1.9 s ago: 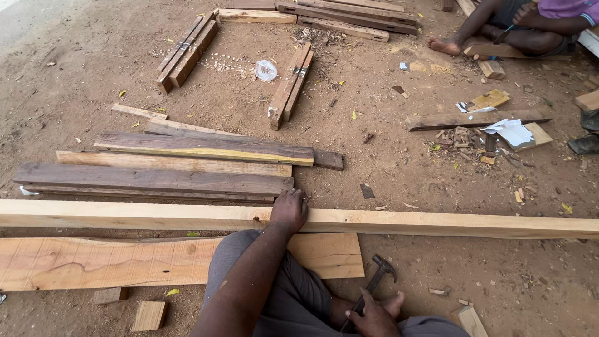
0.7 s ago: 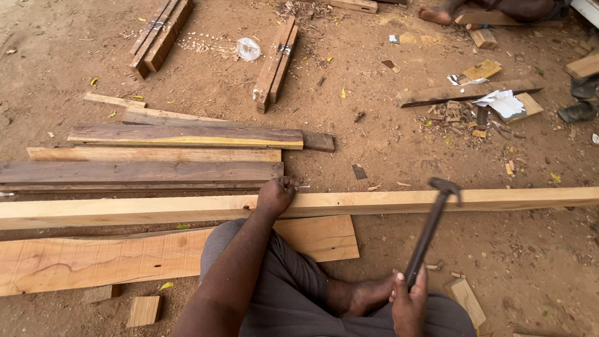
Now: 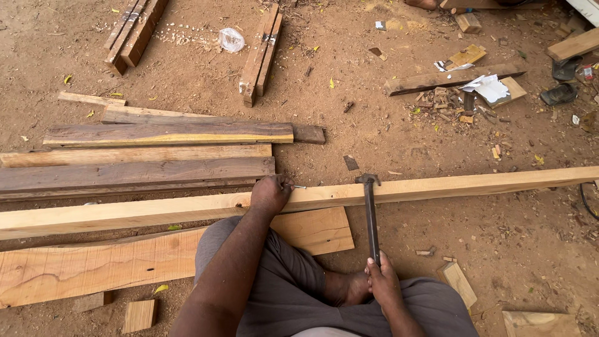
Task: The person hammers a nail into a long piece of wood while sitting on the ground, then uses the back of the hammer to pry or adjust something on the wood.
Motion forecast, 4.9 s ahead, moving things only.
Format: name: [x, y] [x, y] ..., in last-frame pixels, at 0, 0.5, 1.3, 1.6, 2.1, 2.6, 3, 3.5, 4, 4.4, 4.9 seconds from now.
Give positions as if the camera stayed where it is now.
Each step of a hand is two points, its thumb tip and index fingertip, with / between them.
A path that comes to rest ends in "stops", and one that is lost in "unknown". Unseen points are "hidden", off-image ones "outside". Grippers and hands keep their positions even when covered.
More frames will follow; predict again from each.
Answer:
claw hammer: [372, 218] [370, 215] [356, 209] [338, 212] [357, 215] [360, 221] [361, 205] [349, 207] [336, 214] [340, 215] [329, 229]
steel nail: [299, 186] [301, 188] [302, 191] [302, 190] [303, 197] [304, 199] [303, 196] [299, 192] [299, 195] [298, 196] [296, 201]
left hand: [291, 185]/[291, 186] [290, 186]/[293, 187] [295, 193]/[293, 196] [294, 192]/[293, 195] [296, 198]/[294, 202] [293, 197]/[294, 200] [294, 196]/[294, 199] [290, 194]/[291, 197] [288, 197]/[290, 200] stops
right hand: [369, 258]/[368, 255] [364, 257]/[365, 258] [369, 259]/[361, 249] [355, 260]/[352, 251] [367, 267]/[360, 261] [371, 271]/[362, 264] [369, 257]/[361, 249] [364, 255]/[359, 240] [355, 256]/[358, 240] [360, 259]/[359, 241] [354, 265]/[353, 251]

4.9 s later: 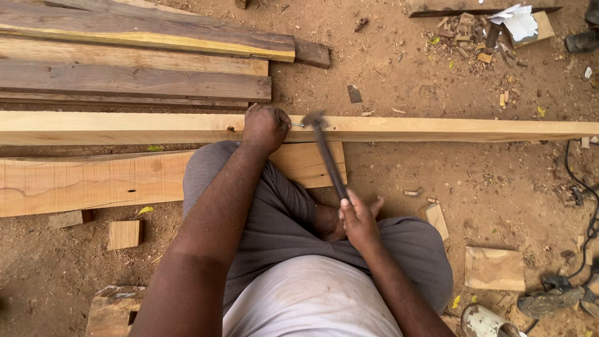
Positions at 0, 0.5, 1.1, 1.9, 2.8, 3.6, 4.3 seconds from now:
claw hammer: [328, 159] [335, 153] [355, 132] [331, 136] [341, 149] [324, 154] [361, 128]
left hand: [288, 122]/[288, 127] [287, 123]/[287, 126] [285, 118]/[285, 120] [279, 117]/[281, 117] [274, 121]/[275, 126] [277, 123]/[275, 125] [279, 116]/[276, 119]
right hand: [348, 198]/[348, 184] [345, 196]/[346, 182] [358, 188]/[353, 173] [344, 185]/[342, 173] [351, 200]/[350, 188] [336, 197]/[334, 186] [361, 189]/[356, 176]

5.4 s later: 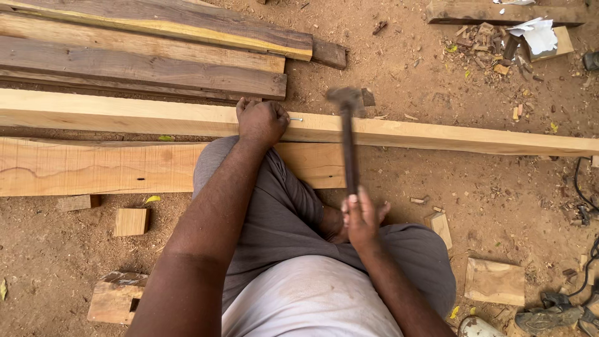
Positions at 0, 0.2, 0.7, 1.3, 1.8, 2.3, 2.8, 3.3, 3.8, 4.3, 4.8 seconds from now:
claw hammer: [348, 145] [343, 145] [339, 148] [357, 136] [350, 124] [348, 137] [325, 151] [325, 153] [323, 151] [333, 138] [338, 130]
steel nail: [296, 119] [296, 121] [293, 124] [293, 117] [290, 111] [289, 114] [289, 116] [290, 119] [287, 118] [286, 110] [280, 108]
left hand: [284, 118]/[282, 121] [287, 115]/[283, 118] [282, 119]/[282, 121] [281, 112]/[280, 115] [279, 112]/[276, 114] [278, 113]/[274, 115] [279, 116]/[274, 118] [282, 118]/[278, 122] [274, 113]/[269, 119] [277, 109]/[270, 116] [271, 108]/[266, 111]
right hand: [355, 191]/[350, 178] [350, 194]/[350, 184] [351, 198]/[349, 188] [361, 193]/[353, 184] [356, 179]/[347, 171] [354, 184]/[348, 173] [342, 190]/[338, 180] [338, 196]/[333, 191] [336, 196]/[330, 191] [343, 186]/[344, 176] [346, 181]/[342, 174]

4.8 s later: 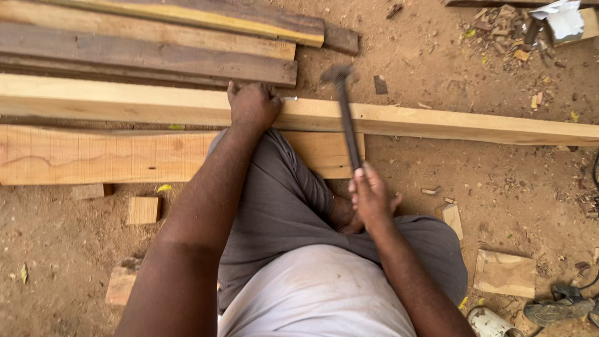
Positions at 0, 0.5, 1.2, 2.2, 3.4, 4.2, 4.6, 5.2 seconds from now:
claw hammer: [347, 122] [349, 121] [325, 140] [331, 130] [357, 108] [335, 119] [327, 127] [343, 96]
steel nail: [289, 98] [290, 105] [289, 107] [287, 102] [282, 104] [280, 103] [277, 99] [276, 94]
left hand: [279, 99]/[275, 102] [278, 101]/[275, 105] [281, 107]/[275, 111] [274, 98]/[274, 106] [275, 105]/[268, 110] [272, 101]/[267, 105] [270, 97]/[264, 99] [266, 95]/[264, 101]
right hand: [355, 174]/[350, 167] [355, 172]/[350, 169] [345, 183]/[340, 171] [341, 175]/[344, 163] [358, 173]/[348, 163] [348, 176]/[347, 160] [342, 172]/[344, 161] [355, 158]/[350, 142]

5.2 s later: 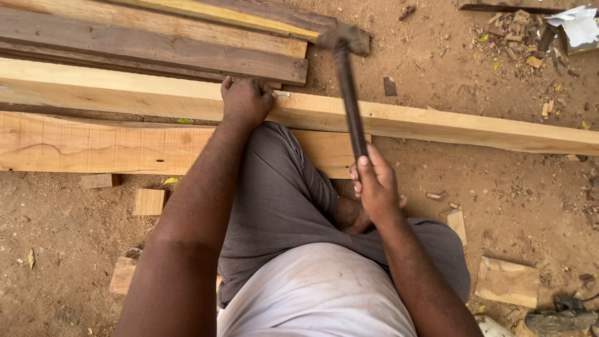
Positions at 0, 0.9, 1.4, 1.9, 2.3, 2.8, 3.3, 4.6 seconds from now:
claw hammer: [349, 96] [350, 106] [368, 107] [349, 101] [342, 110] [346, 104] [342, 105] [313, 125]
right hand: [359, 159]/[355, 143] [357, 167]/[355, 154] [367, 168]/[364, 155] [356, 164]/[351, 151] [350, 165]/[350, 150] [354, 160]/[352, 146] [350, 161]/[352, 146] [330, 168]/[328, 155]

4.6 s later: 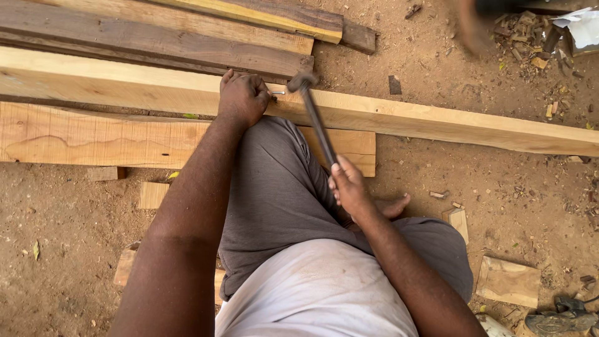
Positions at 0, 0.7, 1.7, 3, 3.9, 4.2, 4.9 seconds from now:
claw hammer: [316, 123] [350, 89] [346, 100] [329, 101] [325, 99] [317, 102] [324, 98]
steel nail: [277, 93] [275, 89] [273, 92] [269, 96] [262, 86] [262, 86] [264, 91]
left hand: [268, 91]/[264, 97] [265, 89]/[263, 94] [262, 92]/[261, 97] [255, 92]/[253, 98] [254, 86]/[252, 92] [253, 87]/[250, 94] [255, 91]/[249, 97]
right hand: [333, 166]/[331, 154] [356, 152]/[353, 134] [353, 160]/[347, 142] [342, 159]/[338, 144] [338, 152]/[340, 139] [335, 148]/[335, 128] [339, 158]/[335, 142]

